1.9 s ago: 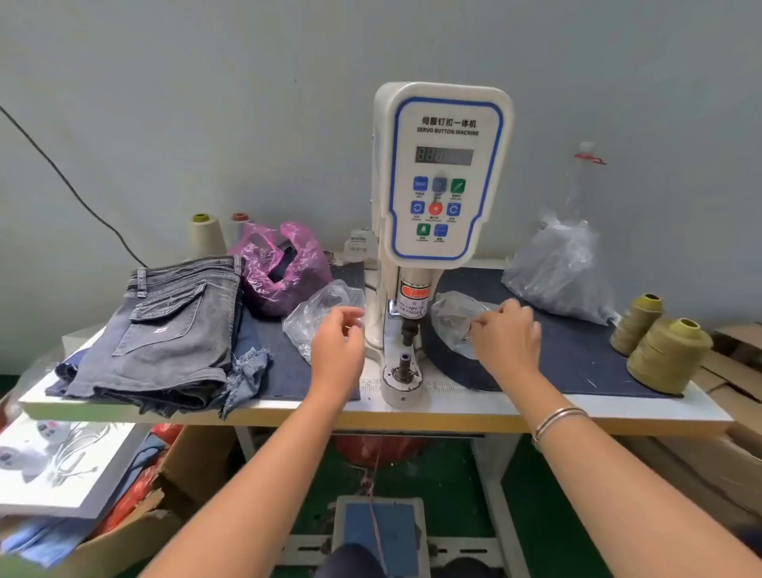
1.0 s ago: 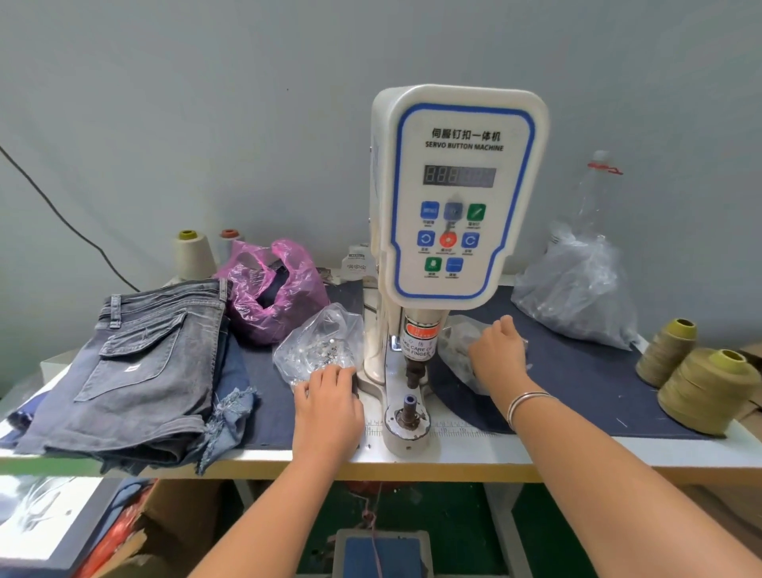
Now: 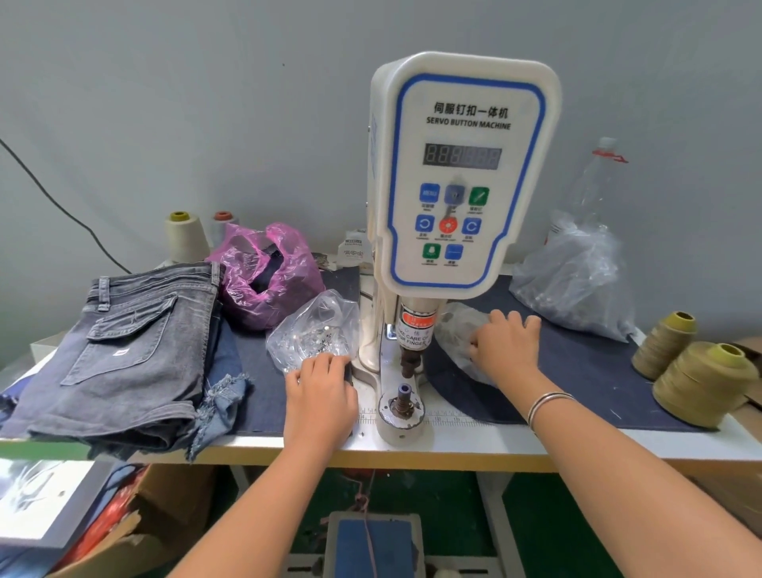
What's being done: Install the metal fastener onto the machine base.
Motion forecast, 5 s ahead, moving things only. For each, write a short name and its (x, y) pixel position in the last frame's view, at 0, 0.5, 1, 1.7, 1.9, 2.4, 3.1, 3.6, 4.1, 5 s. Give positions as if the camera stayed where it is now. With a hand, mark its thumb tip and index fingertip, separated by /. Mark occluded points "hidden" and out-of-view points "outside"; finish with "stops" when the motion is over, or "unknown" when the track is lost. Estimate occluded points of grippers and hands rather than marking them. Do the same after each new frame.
left hand: (343, 382)/(345, 362) (344, 381)/(346, 362) (344, 382)/(345, 362) (345, 380)/(345, 359) (344, 381)/(344, 357) (405, 380)/(410, 385) stops
right hand: (478, 340)/(481, 344) (478, 343)/(477, 342) (482, 347)/(477, 343) (475, 336)/(477, 337) (485, 342)/(487, 342) (404, 378)/(406, 379) (401, 374)/(403, 372) (408, 379)/(407, 378) stops

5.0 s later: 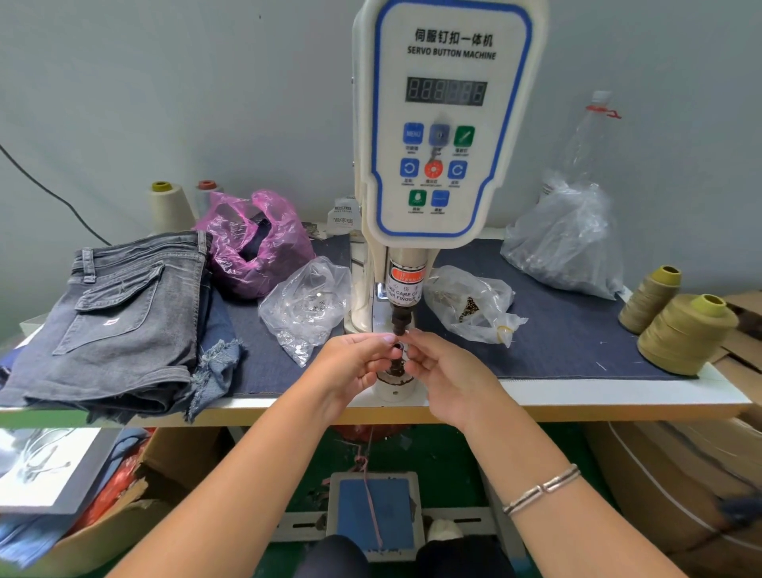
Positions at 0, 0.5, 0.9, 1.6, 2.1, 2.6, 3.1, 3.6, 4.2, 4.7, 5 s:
small silver rivet tack: hidden hidden hidden hidden hidden hidden hidden (328, 308) (394, 328) (399, 337) (398, 340)
left hand: (395, 338)/(401, 340) (370, 328)/(375, 329) (296, 315)/(307, 313) (308, 315)/(317, 306) (306, 314)/(315, 318) (307, 310)/(307, 314) (309, 317)/(311, 319) (325, 311)/(327, 309) (388, 332)/(392, 327) (393, 339)/(397, 334) (371, 332)/(380, 332)
right hand: (401, 332)/(398, 337) (399, 342)/(393, 343) (440, 327)/(423, 325) (440, 334)/(423, 329) (440, 336)/(423, 329) (441, 336)/(424, 329) (441, 336)/(423, 330) (440, 337)/(424, 329) (402, 327)/(398, 338) (399, 331)/(390, 337) (395, 333)/(400, 339)

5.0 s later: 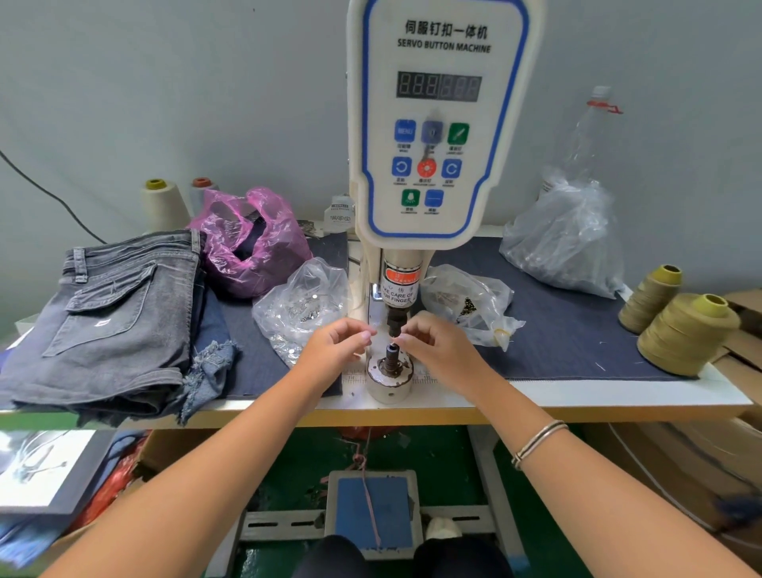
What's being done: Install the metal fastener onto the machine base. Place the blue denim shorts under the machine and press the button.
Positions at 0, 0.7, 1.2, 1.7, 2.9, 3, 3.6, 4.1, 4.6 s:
blue ripped denim shorts: hidden hidden hidden hidden hidden hidden (303, 430) (277, 396) (306, 414)
left hand: (367, 332)/(376, 333) (366, 339)/(374, 340) (308, 351)/(323, 351) unknown
right hand: (391, 334)/(395, 340) (393, 344)/(394, 342) (433, 348)/(415, 339) unknown

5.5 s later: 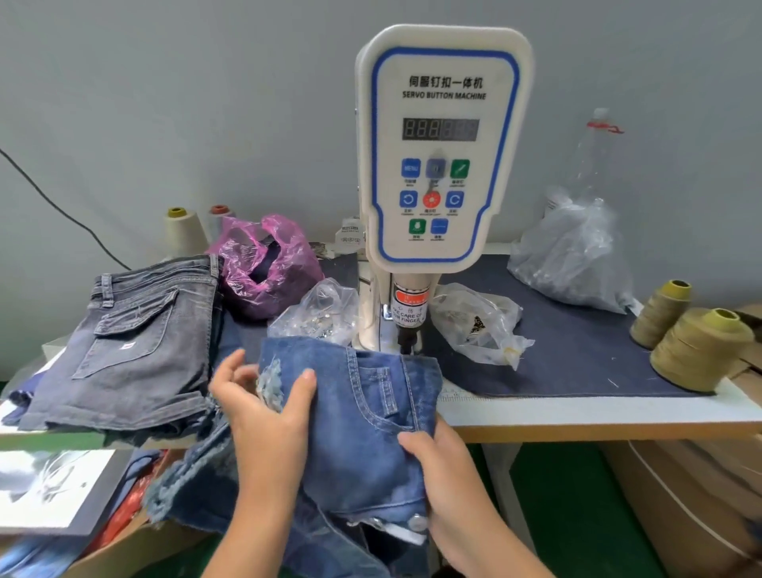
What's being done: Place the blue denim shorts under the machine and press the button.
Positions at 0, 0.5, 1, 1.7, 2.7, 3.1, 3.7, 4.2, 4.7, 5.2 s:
blue ripped denim shorts: (327, 453) (406, 480) (394, 456) (372, 453) (376, 457) (376, 452) stops
left hand: (307, 368)/(251, 350) (389, 369)/(400, 354) (381, 364)/(363, 369) (379, 334)/(372, 339) (375, 388)/(386, 362) stops
right hand: (393, 444)/(373, 413) (423, 427)/(389, 412) (410, 379)/(396, 378) (407, 349)/(395, 352) (404, 352)/(396, 350) (414, 354)/(401, 343) (418, 361)/(415, 342) (416, 359)/(415, 341) (418, 357)/(425, 344) (416, 357)/(428, 347)

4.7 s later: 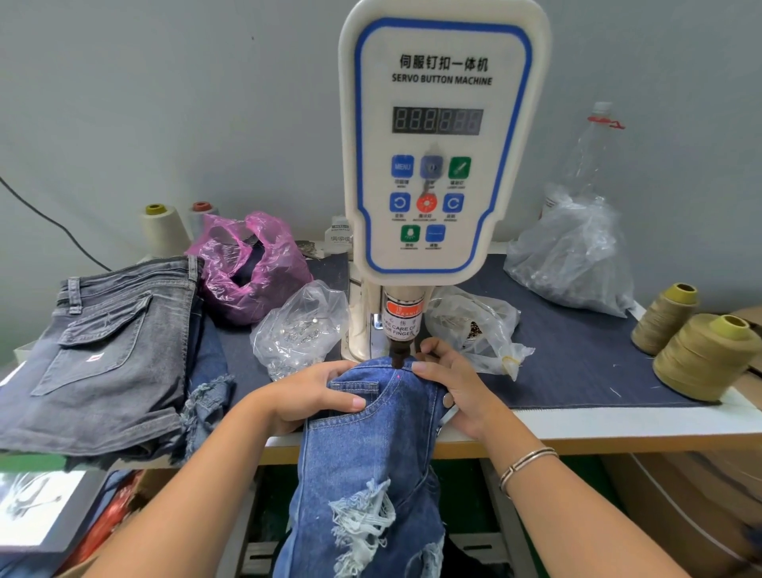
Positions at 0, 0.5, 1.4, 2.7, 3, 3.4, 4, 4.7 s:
blue ripped denim shorts: (366, 471) (365, 469) (364, 466) (369, 469) (370, 470) (338, 484) (318, 484) (315, 484)
small brass rivet cap: hidden hidden (398, 380) (395, 383) (395, 383) (369, 399) (333, 420) (332, 418)
small brass rivet cap: hidden hidden hidden hidden hidden (466, 332) (400, 368) (402, 365)
left hand: (364, 405)/(381, 377) (366, 404)/(381, 376) (370, 398)/(380, 372) (363, 371)/(373, 379) (367, 375)/(375, 375) (361, 367)/(348, 402) (327, 356)/(307, 380) (326, 355)/(307, 377)
right hand: (412, 368)/(419, 353) (409, 368)/(423, 356) (411, 370)/(415, 357) (466, 336)/(467, 335) (465, 338)/(470, 334) (471, 334)/(472, 335) (397, 373)/(399, 380) (400, 366)/(393, 374)

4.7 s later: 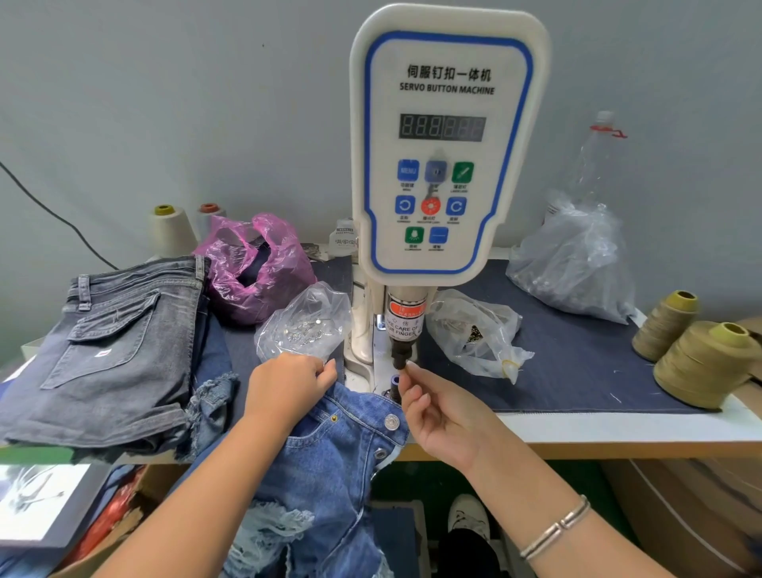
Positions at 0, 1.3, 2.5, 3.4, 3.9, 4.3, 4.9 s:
blue ripped denim shorts: (316, 483) (299, 491) (300, 487) (306, 489) (321, 484) stops
small silver rivet tack: hidden hidden hidden (315, 384) (400, 370) stops
left hand: (329, 355)/(310, 377) (307, 353)/(299, 369) stops
right hand: (402, 366)/(395, 374) (331, 340)/(325, 340) (321, 332)/(315, 335) (318, 386)/(324, 389) (400, 370)/(403, 376) stops

